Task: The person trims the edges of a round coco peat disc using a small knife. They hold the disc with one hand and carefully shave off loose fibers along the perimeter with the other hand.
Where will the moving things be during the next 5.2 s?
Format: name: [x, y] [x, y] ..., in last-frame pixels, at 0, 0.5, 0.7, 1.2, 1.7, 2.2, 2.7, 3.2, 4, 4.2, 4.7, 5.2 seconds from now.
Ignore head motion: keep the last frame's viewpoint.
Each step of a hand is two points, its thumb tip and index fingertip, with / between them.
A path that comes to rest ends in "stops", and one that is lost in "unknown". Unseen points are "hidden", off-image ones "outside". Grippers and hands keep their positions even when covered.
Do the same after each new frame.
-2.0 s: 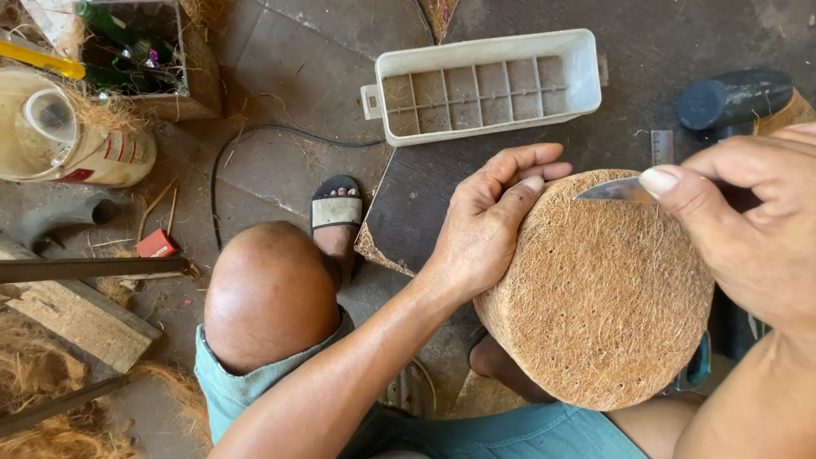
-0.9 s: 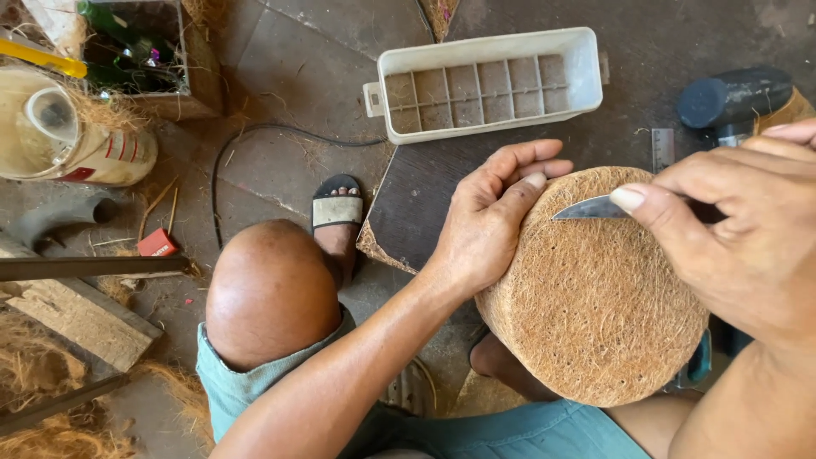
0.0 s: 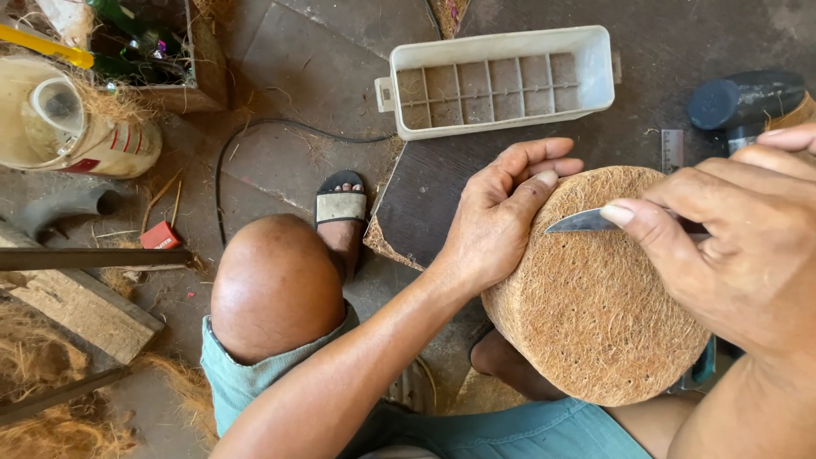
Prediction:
round coco fiber disc: [606, 286] [606, 288] [606, 285] [605, 286] [605, 286] [604, 285] [625, 285] [626, 288] [624, 267] [597, 262] [603, 263] [601, 253]
small knife with dark handle: [595, 221] [609, 217] [600, 230] [598, 230] [597, 242] [592, 242] [711, 145] [706, 137] [727, 140] [756, 157] [703, 142] [606, 166]
left hand: [551, 172]/[569, 146] [554, 177]/[564, 148] [533, 170]/[555, 142] [537, 172]/[557, 147] [538, 173]/[558, 151] [537, 171]/[558, 149] [589, 316]/[510, 200] [581, 313]/[526, 204] [580, 272]/[548, 163] [562, 246]/[537, 135] [585, 244]/[552, 152] [599, 229]/[573, 135]
right hand: [600, 198]/[636, 217] [614, 201]/[641, 218] [607, 207]/[640, 230] [604, 206]/[618, 219] [601, 227]/[636, 245] [598, 220]/[611, 237] [734, 135]/[726, 174] [725, 131]/[693, 159] [748, 144]/[713, 172] [767, 156]/[726, 186] [728, 151]/[709, 161] [617, 143]/[666, 178]

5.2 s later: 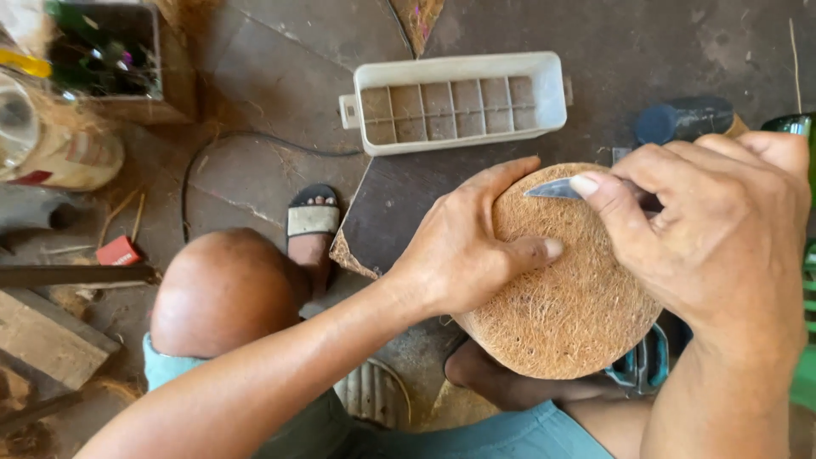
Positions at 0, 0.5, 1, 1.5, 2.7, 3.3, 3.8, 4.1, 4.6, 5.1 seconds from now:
round coco fiber disc: [561, 272] [564, 271] [567, 271] [575, 271] stops
small knife with dark handle: [565, 189] [575, 191] [621, 169] hidden [659, 149] [631, 184] [632, 185] [632, 185] [643, 184] [618, 183]
left hand: [558, 249]/[535, 159] [560, 250]/[542, 161] [560, 247]/[544, 163] [578, 250]/[548, 159] [573, 247]/[573, 158] [574, 249]/[573, 161] [573, 247]/[575, 162] stops
right hand: [574, 168]/[619, 201] [588, 172]/[606, 191] [638, 153]/[649, 188] [604, 225]/[598, 154] [665, 159]/[671, 169] [646, 187]/[652, 183] [650, 182]/[659, 187] [651, 186]/[654, 204] [658, 184]/[665, 186] [635, 183]/[638, 191]

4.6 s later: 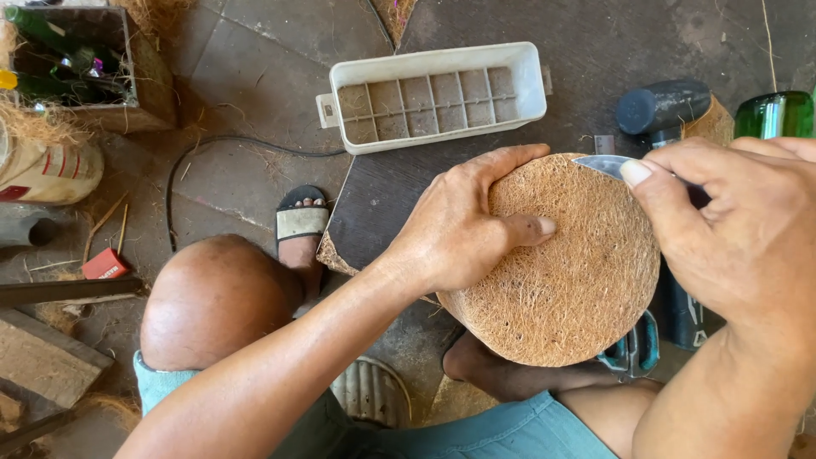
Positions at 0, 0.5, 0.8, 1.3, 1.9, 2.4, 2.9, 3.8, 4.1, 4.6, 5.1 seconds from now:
small knife with dark handle: [615, 166] [591, 167] [594, 167] [602, 159] [580, 159] [627, 172] [636, 169] [631, 183] [610, 188] [627, 175] [608, 183]
left hand: [547, 229]/[549, 149] [550, 231]/[549, 151] [550, 230]/[546, 151] [529, 248]/[513, 160] [566, 231]/[547, 149] [565, 228]/[550, 147] [566, 228]/[550, 148] [556, 243]/[528, 156] stops
right hand: [629, 165]/[636, 167] [607, 166]/[610, 173] [611, 169]/[613, 189] [610, 154]/[622, 177] [593, 138]/[604, 165] [580, 145]/[592, 170] [586, 152]/[598, 169] [576, 145]/[592, 174] [562, 152]/[568, 180] [567, 151]/[582, 176] [561, 149]/[573, 177]

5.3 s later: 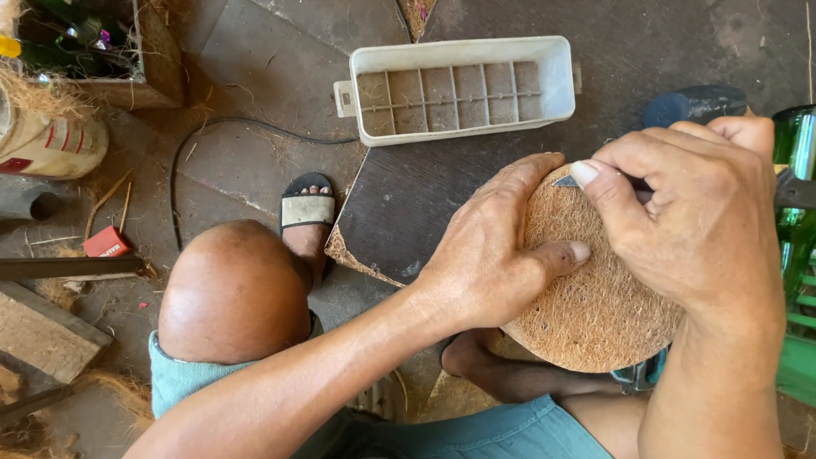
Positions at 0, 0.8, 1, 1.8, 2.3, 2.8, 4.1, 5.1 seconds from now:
small knife with dark handle: [640, 190] [639, 198] [639, 195] [629, 200] [647, 193] [671, 183] [682, 193] [656, 192]
left hand: [581, 255]/[556, 158] [582, 252]/[559, 157] [584, 255]/[560, 156] [581, 254]/[555, 156] [587, 249]/[562, 154] [594, 243]/[570, 137] [591, 236]/[579, 152] [594, 242]/[549, 136]
right hand: [586, 156]/[594, 185] [579, 161]/[585, 187] [575, 175]/[583, 193] [569, 182]/[576, 202] [592, 160]/[604, 183] [615, 152]/[624, 168] [634, 165]/[629, 173] [597, 166]/[600, 179]

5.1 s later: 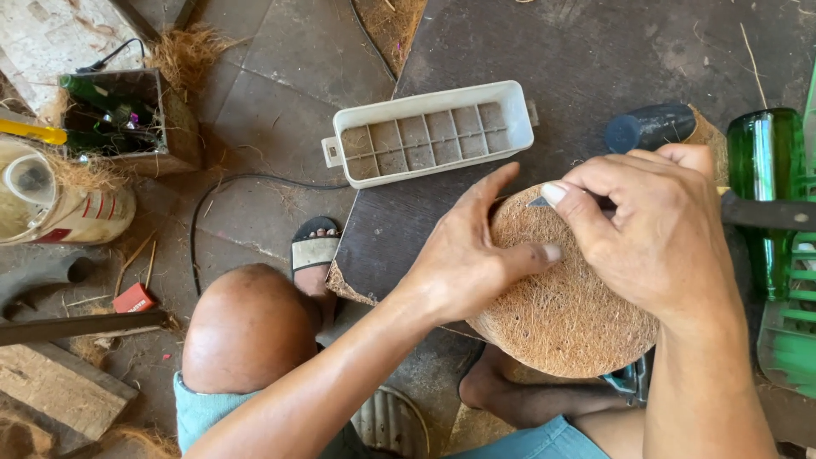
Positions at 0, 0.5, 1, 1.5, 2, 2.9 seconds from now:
round coco fiber disc: [566, 280] [570, 280] [570, 281] [570, 279] [580, 277] [586, 281]
small knife with dark handle: [606, 205] [593, 212] [580, 231] [579, 226] [595, 186] [637, 172]
left hand: [553, 255]/[513, 166] [548, 275]/[505, 189] [550, 275]/[506, 185] [547, 277]/[507, 186] [563, 271]/[498, 182] [571, 300]/[496, 196]
right hand: [551, 188]/[558, 199] [540, 196]/[553, 220] [534, 204]/[551, 227] [531, 208]/[540, 229] [603, 165]/[606, 180] [650, 169]/[644, 198]

